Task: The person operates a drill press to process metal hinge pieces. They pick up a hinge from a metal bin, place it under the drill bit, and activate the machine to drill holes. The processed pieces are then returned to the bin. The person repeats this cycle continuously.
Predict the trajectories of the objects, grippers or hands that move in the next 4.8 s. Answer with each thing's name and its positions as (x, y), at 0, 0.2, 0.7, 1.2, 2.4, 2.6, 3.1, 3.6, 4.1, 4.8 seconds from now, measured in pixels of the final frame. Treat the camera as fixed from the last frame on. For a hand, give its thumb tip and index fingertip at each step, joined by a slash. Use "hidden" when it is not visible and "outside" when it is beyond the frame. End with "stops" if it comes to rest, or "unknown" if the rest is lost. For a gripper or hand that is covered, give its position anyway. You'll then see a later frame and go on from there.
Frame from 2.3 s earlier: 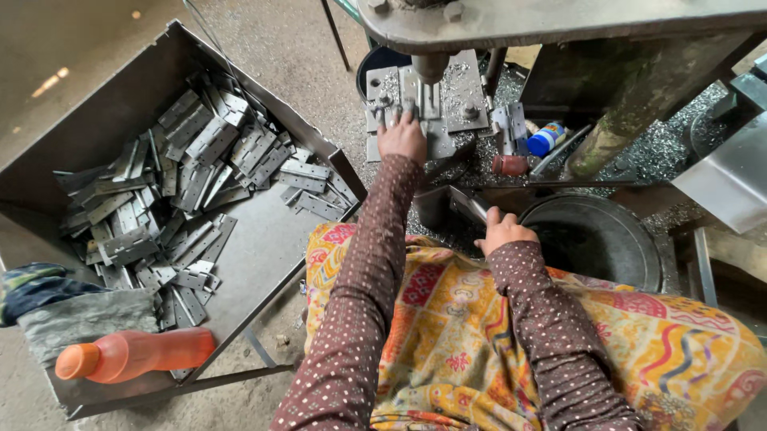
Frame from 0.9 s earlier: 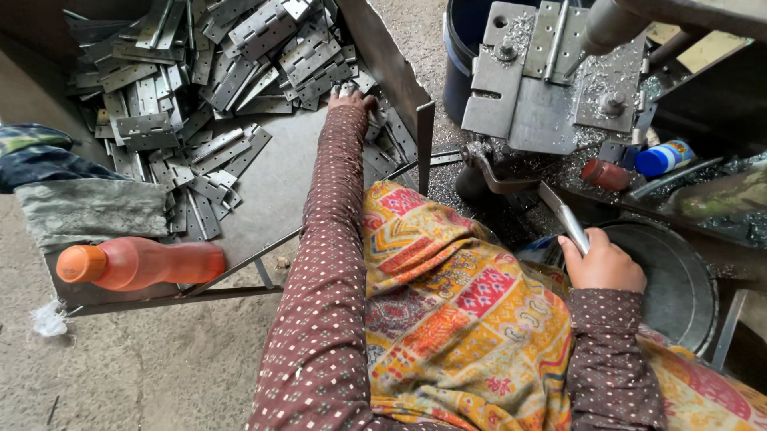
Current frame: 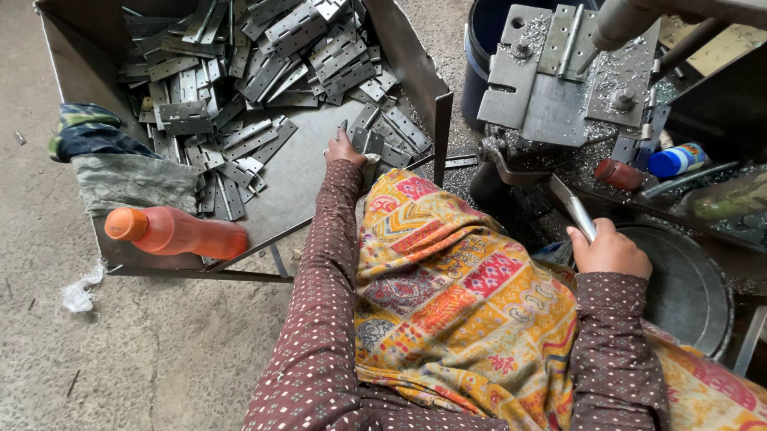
drill press feed lever: (578, 213) (574, 213) (551, 201) (544, 196) (548, 197) (539, 209) (548, 200) (545, 205) (534, 213) (541, 193)
steel hinge: (373, 148) (374, 139) (479, 82) (554, 117) (559, 89) (557, 72) (562, 70) (570, 61) (570, 42) (578, 124)
left hand: (370, 156)/(342, 120) (378, 153)/(351, 118) (458, 78)/(428, 9) (516, 149)/(504, 112) (543, 120)/(516, 99) (524, 102)/(518, 86) (520, 101)/(517, 97) (520, 96)/(517, 90) (523, 76)/(520, 77) (509, 115)/(505, 103)
right hand: (572, 230)/(597, 233) (566, 228)/(590, 233) (545, 220)/(567, 225) (538, 217)/(559, 220) (537, 230)/(568, 220) (526, 249)/(557, 231) (533, 232)/(566, 220) (529, 247)/(568, 221) (517, 259)/(547, 228) (535, 212)/(558, 214)

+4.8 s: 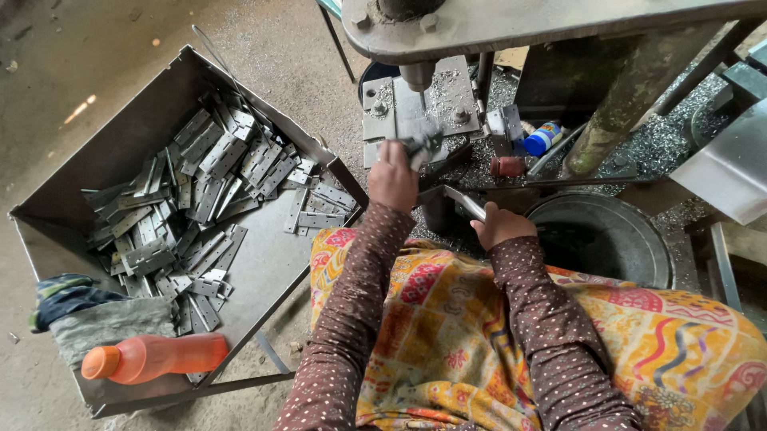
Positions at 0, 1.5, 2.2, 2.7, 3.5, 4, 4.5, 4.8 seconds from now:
drill press feed lever: (471, 206) (481, 224) (480, 223) (480, 225) (485, 225) (503, 207) (516, 210) (514, 208)
steel hinge: (419, 146) (418, 129) (416, 119) (417, 109) (414, 94) stops
left hand: (410, 157)/(404, 149) (434, 153)/(417, 141) (418, 154)/(417, 150) (423, 137)/(420, 137) (426, 143)/(420, 139) (311, 203)/(291, 191) (321, 235)/(325, 219) (316, 236)/(317, 220)
right hand: (474, 224)/(493, 218) (483, 263)/(502, 247) (485, 267)/(503, 230) (482, 269)/(500, 230) (487, 269)/(507, 227) (505, 221)/(522, 215) (520, 223)/(538, 217) (515, 220)/(534, 214)

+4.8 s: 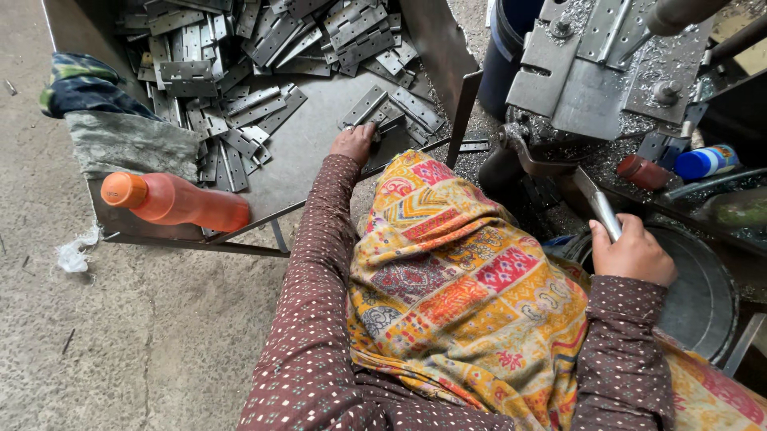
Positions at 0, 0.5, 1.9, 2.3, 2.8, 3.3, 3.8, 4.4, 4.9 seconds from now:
drill press feed lever: (602, 210) (591, 206) (555, 183) (561, 187) (544, 204) (552, 198) (558, 191) (556, 193) (546, 201)
steel hinge: (386, 129) (386, 122) (551, 92) (595, 85) (591, 78) (590, 59) (588, 63) (592, 56) (602, 43)
left hand: (368, 134)/(376, 118) (375, 131)/(376, 108) (490, 122)/(486, 85) (560, 113)/(550, 77) (546, 110)/(539, 90) (544, 89)/(546, 77) (538, 97)/(538, 87) (538, 92)/(539, 87) (546, 84)/(541, 82)
right hand: (595, 223)/(619, 227) (582, 218)/(606, 219) (546, 201)/(568, 204) (552, 206)/(574, 206) (523, 252)/(565, 224) (533, 239)/(569, 224) (538, 225)/(575, 213) (540, 228)/(577, 210) (532, 243)/(566, 219)

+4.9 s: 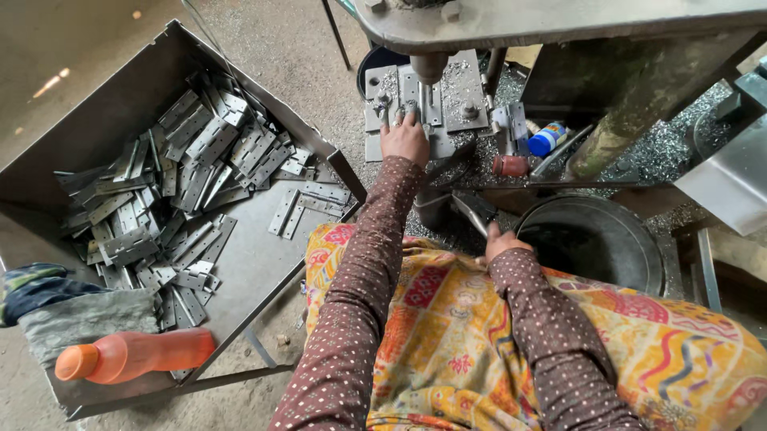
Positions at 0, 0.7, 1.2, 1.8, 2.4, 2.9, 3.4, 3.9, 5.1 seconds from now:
drill press feed lever: (475, 219) (475, 210) (468, 204) (468, 205) (470, 206) (470, 213) (472, 221) (473, 222) (507, 208)
steel hinge: (421, 98) (418, 94) (443, 157) (403, 127) (422, 127) (419, 125) (417, 115) (420, 102) (417, 86)
left hand: (420, 135)/(417, 135) (416, 131)/(414, 132) (425, 169)/(425, 159) (407, 143)/(374, 128) (435, 150)/(418, 141) (420, 149)/(413, 134) (413, 150)/(413, 144) (419, 138)/(419, 136) (300, 201)/(291, 186)
right hand: (481, 259)/(498, 226) (477, 239)/(496, 223) (469, 222)/(489, 216) (468, 221)/(487, 218) (473, 238)/(492, 220) (475, 253)/(495, 229) (474, 266)/(492, 228) (476, 259)/(493, 225) (504, 221)/(527, 216)

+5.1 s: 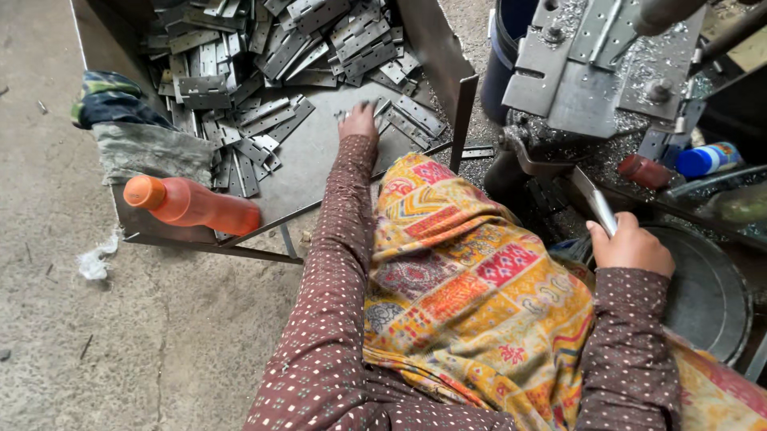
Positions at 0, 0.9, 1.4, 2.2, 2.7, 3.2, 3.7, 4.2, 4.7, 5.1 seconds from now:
drill press feed lever: (600, 210) (613, 211) (612, 213) (568, 194) (560, 190) (564, 195) (556, 204) (551, 209) (549, 207) (561, 198)
steel hinge: (374, 117) (370, 154) (333, 166) (530, 111) (565, 89) (566, 85) (567, 79) (567, 63) (566, 63) (573, 57)
left hand: (380, 112)/(378, 91) (374, 124)/(379, 115) (320, 153)/(318, 144) (487, 110)/(495, 80) (528, 129)/(538, 100) (531, 131)/(532, 115) (533, 118)/(531, 113) (537, 106)/(537, 90) (537, 103)/(537, 88) (548, 86)/(549, 77)
right hand: (590, 222)/(618, 227) (604, 228)/(632, 231) (602, 229)/(630, 235) (559, 213)/(582, 217) (551, 212)/(573, 216) (553, 224)/(581, 219) (539, 245)/(576, 228) (530, 253)/(568, 225) (533, 243)/(569, 218) (542, 238)/(576, 223)

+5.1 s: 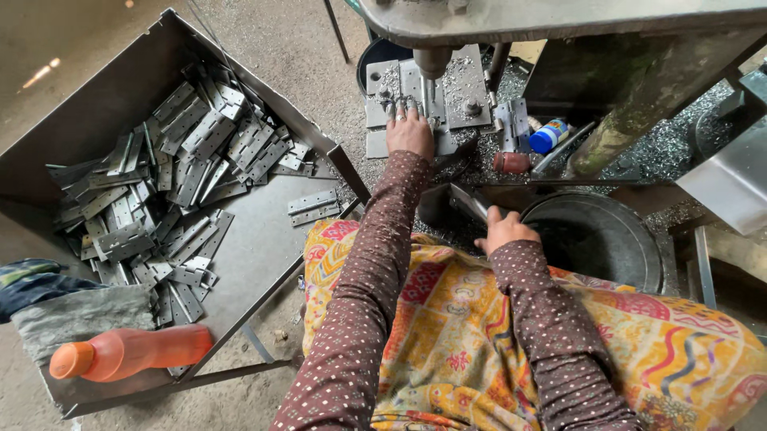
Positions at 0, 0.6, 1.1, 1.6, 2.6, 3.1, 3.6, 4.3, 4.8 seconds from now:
steel hinge: (423, 102) (420, 83) (418, 87) (421, 159) (390, 134) (416, 138) (421, 121) (417, 107) (419, 101)
left hand: (421, 127)/(420, 120) (416, 119)/(413, 119) (418, 128)/(413, 130) (422, 162)/(413, 155) (429, 165)/(396, 148) (430, 170)/(408, 155) (428, 154)/(414, 141) (418, 138)/(415, 130) (417, 136)/(415, 136)
right hand: (478, 247)/(498, 222) (477, 247)/(497, 221) (477, 227)/(496, 214) (472, 219)/(491, 214) (468, 219)/(487, 215) (469, 221)/(488, 219) (474, 239)/(493, 219) (476, 256)/(497, 230) (474, 237)/(493, 214)

